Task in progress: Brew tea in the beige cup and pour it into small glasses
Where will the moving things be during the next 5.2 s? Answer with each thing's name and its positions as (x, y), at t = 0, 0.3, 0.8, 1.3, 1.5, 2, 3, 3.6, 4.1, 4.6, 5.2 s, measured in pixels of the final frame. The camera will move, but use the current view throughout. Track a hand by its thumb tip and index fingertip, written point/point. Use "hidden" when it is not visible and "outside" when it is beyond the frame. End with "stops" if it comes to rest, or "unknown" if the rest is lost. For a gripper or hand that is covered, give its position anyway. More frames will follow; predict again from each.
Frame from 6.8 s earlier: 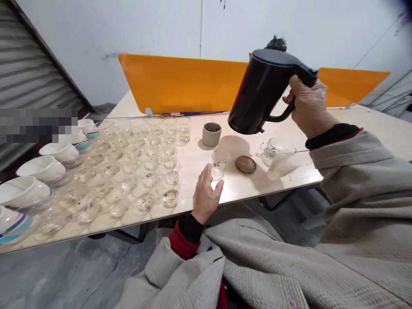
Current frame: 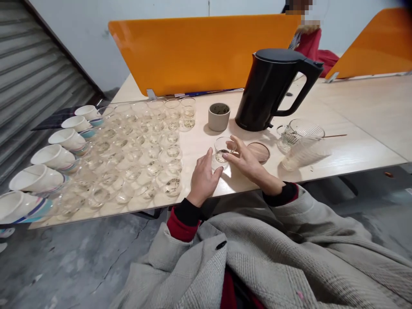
round wooden lid: (259, 152) (259, 152) (259, 152) (259, 152) (259, 152) (259, 152) (259, 152) (259, 152) (259, 152) (257, 146) (241, 118)
left hand: (220, 167)/(213, 148) (220, 169)/(214, 149) (218, 170)/(215, 153) (216, 169)/(214, 151) (215, 169)/(212, 153) (221, 170)/(209, 156) unknown
right hand: (221, 154)/(228, 134) (221, 158)/(228, 136) (232, 167)/(235, 143) (239, 165)/(234, 144) (237, 163)/(233, 145) (226, 170)/(230, 151) unknown

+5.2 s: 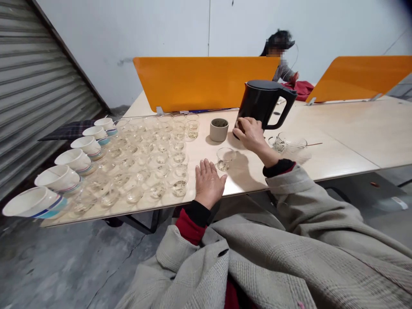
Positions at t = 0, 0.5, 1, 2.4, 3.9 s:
round wooden lid: (238, 130) (216, 119) (216, 122) (220, 121) (220, 121)
long thin wooden spoon: (310, 145) (310, 145) (310, 145) hidden (235, 155)
right hand: (234, 128)/(236, 121) (212, 124)/(212, 119) (214, 126)/(215, 114) (326, 141)/(340, 132) (238, 151)/(236, 154)

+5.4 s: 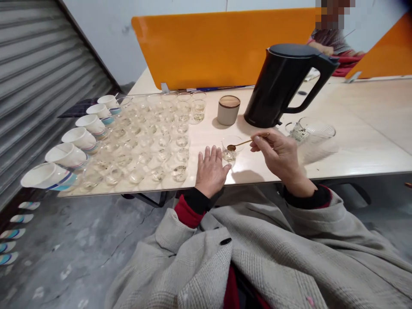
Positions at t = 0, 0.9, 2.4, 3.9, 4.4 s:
long thin wooden spoon: (247, 142) (357, 113) (342, 134) stops
right hand: (254, 137)/(251, 140) (383, 114)/(381, 112) (247, 155)/(244, 142) (241, 157)/(241, 144) (236, 160)/(242, 137)

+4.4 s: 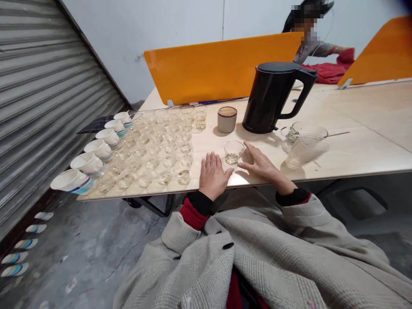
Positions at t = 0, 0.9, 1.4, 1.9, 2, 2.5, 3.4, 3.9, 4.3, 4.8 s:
small clear plastic cup: (233, 154) (204, 134) (201, 132) stops
small clear plastic cup: hidden hidden hidden hidden hidden hidden (254, 136) (231, 146) stops
right hand: (237, 163)/(241, 142) (202, 135)/(208, 129) (199, 134)/(204, 126) (211, 136)/(214, 123) (233, 132)/(234, 121) (309, 146)/(306, 148) (257, 139)/(255, 142) (233, 147)/(230, 151) (240, 131)/(240, 120) (217, 117)/(227, 102)

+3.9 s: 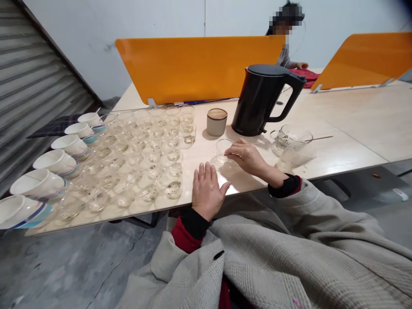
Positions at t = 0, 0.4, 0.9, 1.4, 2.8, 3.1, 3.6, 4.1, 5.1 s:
round wooden lid: (217, 114) (217, 114) (214, 114) (219, 109) (228, 172) (232, 170) (240, 164) (260, 155) (259, 164)
beige ceramic tea cup: (216, 124) (216, 124) (214, 125) (217, 121) (222, 180) (224, 177) (228, 178) (237, 177) (211, 135)
left hand: (229, 182)/(212, 166) (229, 182)/(213, 166) (228, 182)/(213, 166) (229, 182)/(214, 166) (238, 187)/(217, 162) (239, 181)/(221, 160) (247, 183)/(225, 159) (251, 189)/(226, 160) (207, 143)/(215, 119)
right hand: (226, 154)/(223, 157) (233, 137)/(233, 125) (206, 120)/(216, 104) (210, 115)/(219, 103) (219, 191)/(224, 152) (223, 184)/(226, 151) (232, 173)/(232, 150) (261, 160)/(257, 146) (256, 167)/(255, 152)

